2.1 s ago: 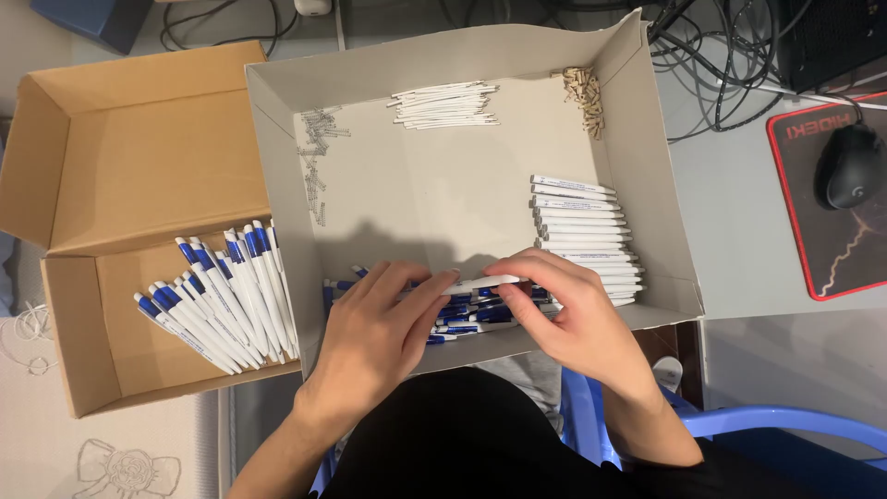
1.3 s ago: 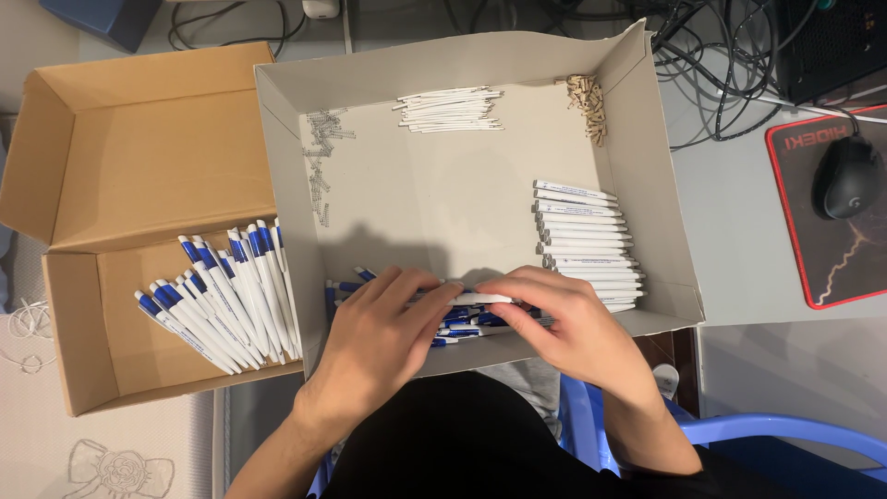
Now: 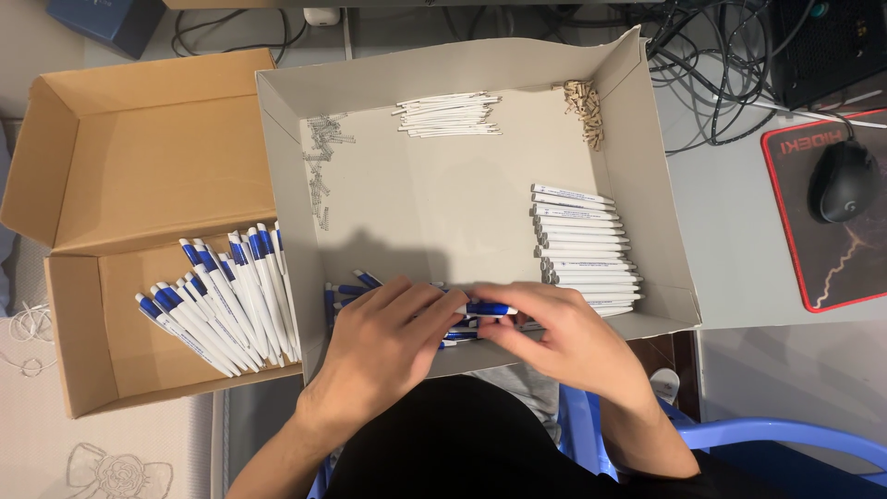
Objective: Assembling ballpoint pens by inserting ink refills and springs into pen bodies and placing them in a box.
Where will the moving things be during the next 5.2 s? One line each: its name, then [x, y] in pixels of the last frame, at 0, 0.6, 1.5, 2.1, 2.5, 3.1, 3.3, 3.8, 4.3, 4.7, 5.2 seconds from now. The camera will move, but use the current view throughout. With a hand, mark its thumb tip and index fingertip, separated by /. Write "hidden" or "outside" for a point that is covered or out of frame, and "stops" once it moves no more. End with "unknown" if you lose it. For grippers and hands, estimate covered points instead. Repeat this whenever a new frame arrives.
left hand: [455, 310]/[457, 300] [460, 319]/[478, 306] [458, 321]/[472, 304] [464, 316]/[466, 296] [468, 324]/[466, 311] [468, 325]/[463, 302] [465, 323]/[465, 302] [471, 328]/[464, 304] [460, 320]/[467, 305] [474, 335]/[466, 306] [467, 320]/[456, 311]
right hand: [485, 327]/[470, 294] [499, 307]/[490, 318] [498, 310]/[498, 332] [498, 313]/[495, 304] [500, 307]/[503, 332] [494, 315]/[488, 305] [496, 309]/[492, 316] [486, 321]/[482, 309] [481, 332]/[478, 294] [486, 317]/[498, 321] [483, 321]/[486, 313]

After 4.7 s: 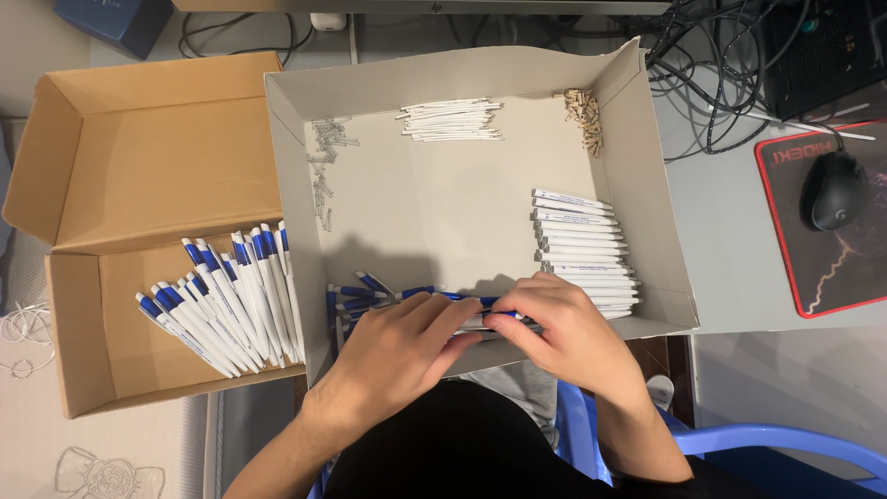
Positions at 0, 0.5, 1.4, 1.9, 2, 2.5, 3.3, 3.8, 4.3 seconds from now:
white and blue ballpoint pen: [471, 322] [469, 316] [470, 327] [469, 320] [471, 322] [473, 321] [462, 302] [461, 305] [172, 252]
left hand: [476, 336]/[469, 308] [469, 322]/[459, 312] [457, 331]/[469, 312] [468, 328]/[474, 296] [470, 335]/[474, 304] [470, 328]/[463, 315] [452, 316]/[459, 293] [448, 324]/[464, 277] [192, 263]/[172, 254]
right hand: [489, 319]/[500, 323] [486, 323]/[488, 315] [490, 321]/[519, 335] [497, 321]/[489, 300] [497, 321]/[495, 300] [486, 335]/[483, 313] [507, 308]/[494, 272] [502, 333]/[492, 270] [507, 314]/[486, 279]

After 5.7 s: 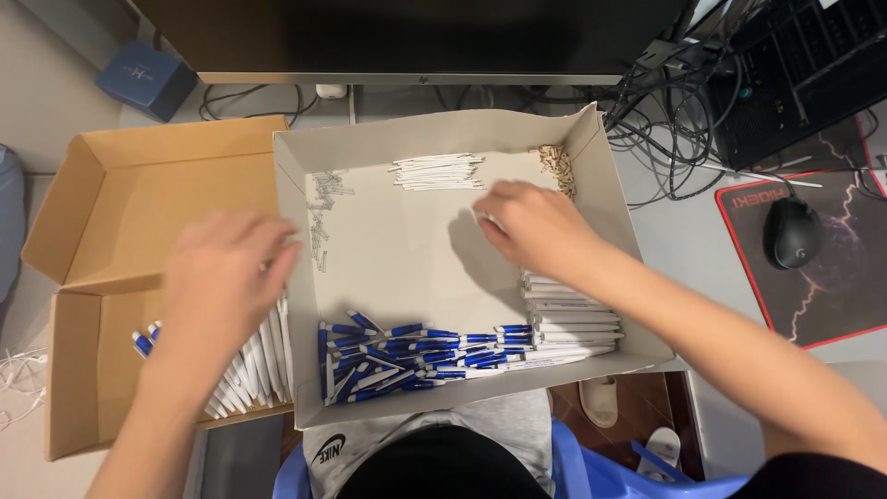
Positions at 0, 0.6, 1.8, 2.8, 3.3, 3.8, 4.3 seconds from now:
thin white ink refill: hidden hidden [552, 285] [542, 303] [553, 313] [532, 348] [516, 340]
left hand: [294, 243]/[291, 237] [313, 251]/[324, 263] [317, 269]/[327, 265] [327, 232]/[347, 224] [337, 234]/[356, 223] [421, 341]/[433, 334] [421, 342]/[430, 330]
right hand: [485, 221]/[484, 221] [482, 201]/[476, 195] [531, 300]/[528, 306] [525, 308]/[506, 311] [530, 305]/[508, 304] [505, 353]/[500, 348] [494, 346]/[491, 338]

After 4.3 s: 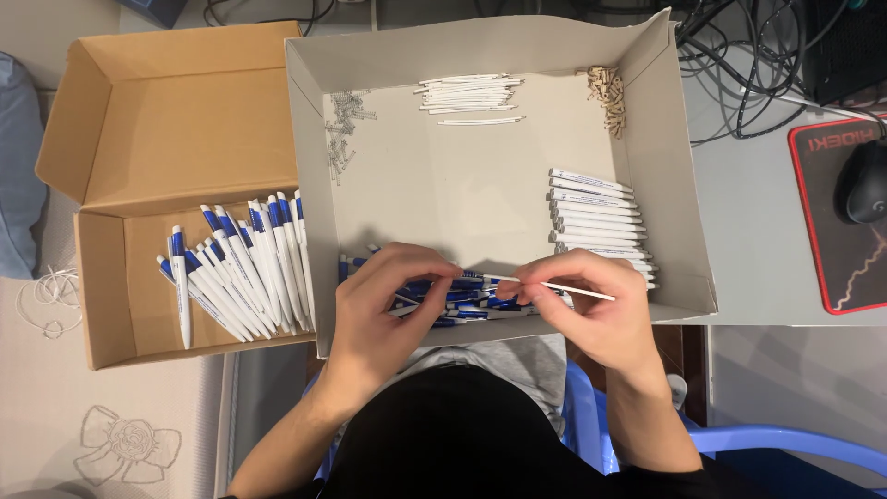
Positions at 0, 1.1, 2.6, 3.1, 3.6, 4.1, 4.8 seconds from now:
thin white ink refill: [549, 284] [484, 285] [394, 252] [379, 255] [428, 260] [444, 263] hidden
small metal spring: [467, 273] [475, 284] [397, 245] [413, 242] [458, 253] hidden hidden
white pen barrel: [590, 179] [590, 179] [572, 175] [562, 160] [514, 247] [493, 258] [470, 267]
left hand: [446, 280]/[457, 268] [463, 287]/[472, 274] [390, 263]/[390, 257] [391, 252]/[400, 245] [422, 259]/[438, 258] [444, 273]/[461, 234] [464, 274]/[462, 259]
right hand: [524, 289]/[521, 280] [499, 286]/[485, 284] [575, 175]/[577, 167] [549, 165]/[561, 154] [510, 258]/[503, 250] [488, 267]/[488, 257] [481, 277]/[469, 261]

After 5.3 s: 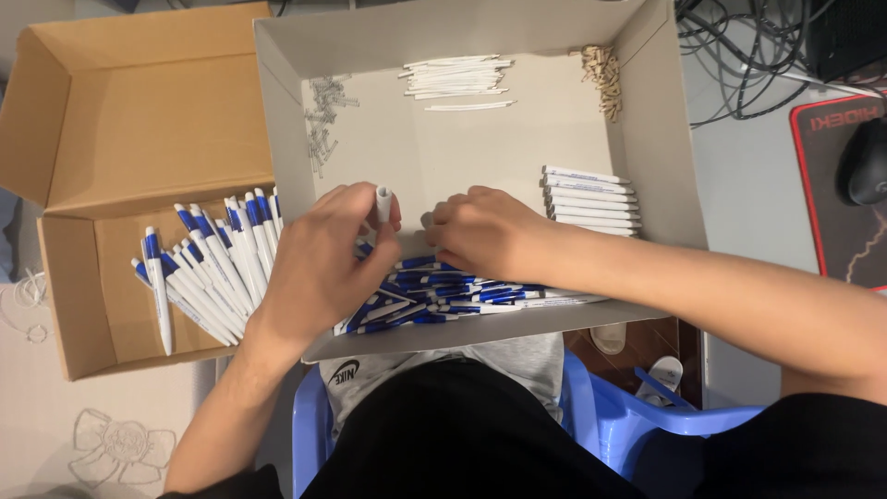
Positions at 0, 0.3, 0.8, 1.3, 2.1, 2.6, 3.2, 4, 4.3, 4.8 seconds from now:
white pen barrel: [383, 205] [377, 204] [401, 226] [365, 209] [376, 213] [366, 216] [387, 247] [400, 254] [404, 256] [406, 259]
blue pen cap with white clip: hidden hidden [426, 233] [395, 213] [397, 215] [399, 219] [422, 240] [428, 246] stops
small beige plunger piece: hidden hidden hidden hidden hidden [498, 197] [447, 234] hidden hidden hidden
left hand: [385, 227]/[382, 237] [383, 217]/[360, 240] [417, 245]/[409, 224] [385, 227]/[386, 212] [390, 227]/[385, 213] [392, 232]/[395, 217] [413, 259]/[421, 238] [408, 263]/[420, 241] stops
right hand: [442, 258]/[440, 250] [430, 251]/[438, 246] [449, 238]/[456, 228] [569, 76]/[581, 91] [592, 67]/[594, 65] [506, 205]/[494, 194] [460, 239]/[453, 231] [450, 250]/[436, 242] [447, 252]/[442, 243] [447, 252]/[440, 252]

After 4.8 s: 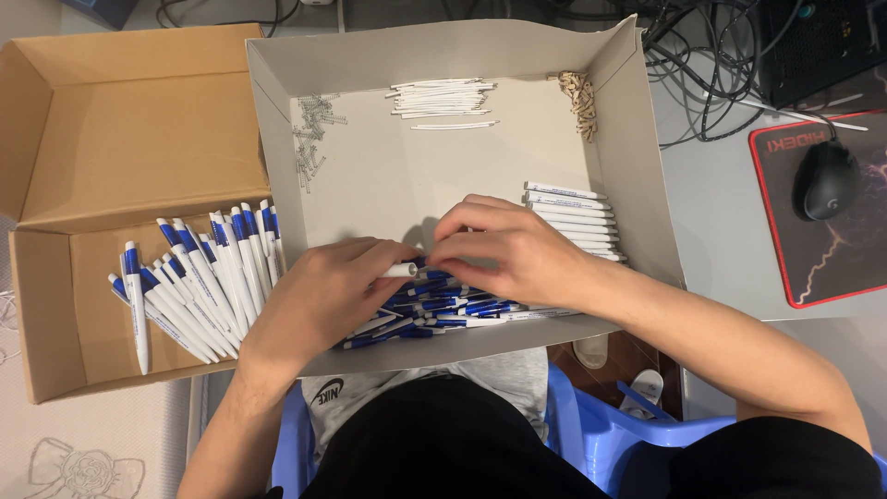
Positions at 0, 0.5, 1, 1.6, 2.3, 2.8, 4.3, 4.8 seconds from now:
white pen barrel: [398, 270] [398, 271] [365, 239] [436, 283] [445, 294] stops
blue pen cap with white clip: [421, 262] [427, 266] [501, 238] [500, 274] [480, 292] stops
left hand: [397, 276]/[410, 260] [411, 287]/[408, 261] [388, 250]/[374, 241] [432, 293]/[437, 274] [439, 302]/[444, 280] [441, 306]/[443, 287] [443, 300]/[445, 281] [448, 312]/[449, 278]
right hand: [438, 263]/[432, 263] [435, 278]/[423, 253] [498, 245]/[491, 232] [501, 284]/[491, 269] [489, 303]/[473, 283] [481, 306]/[464, 283] [473, 309]/[465, 265] [486, 298]/[483, 287]

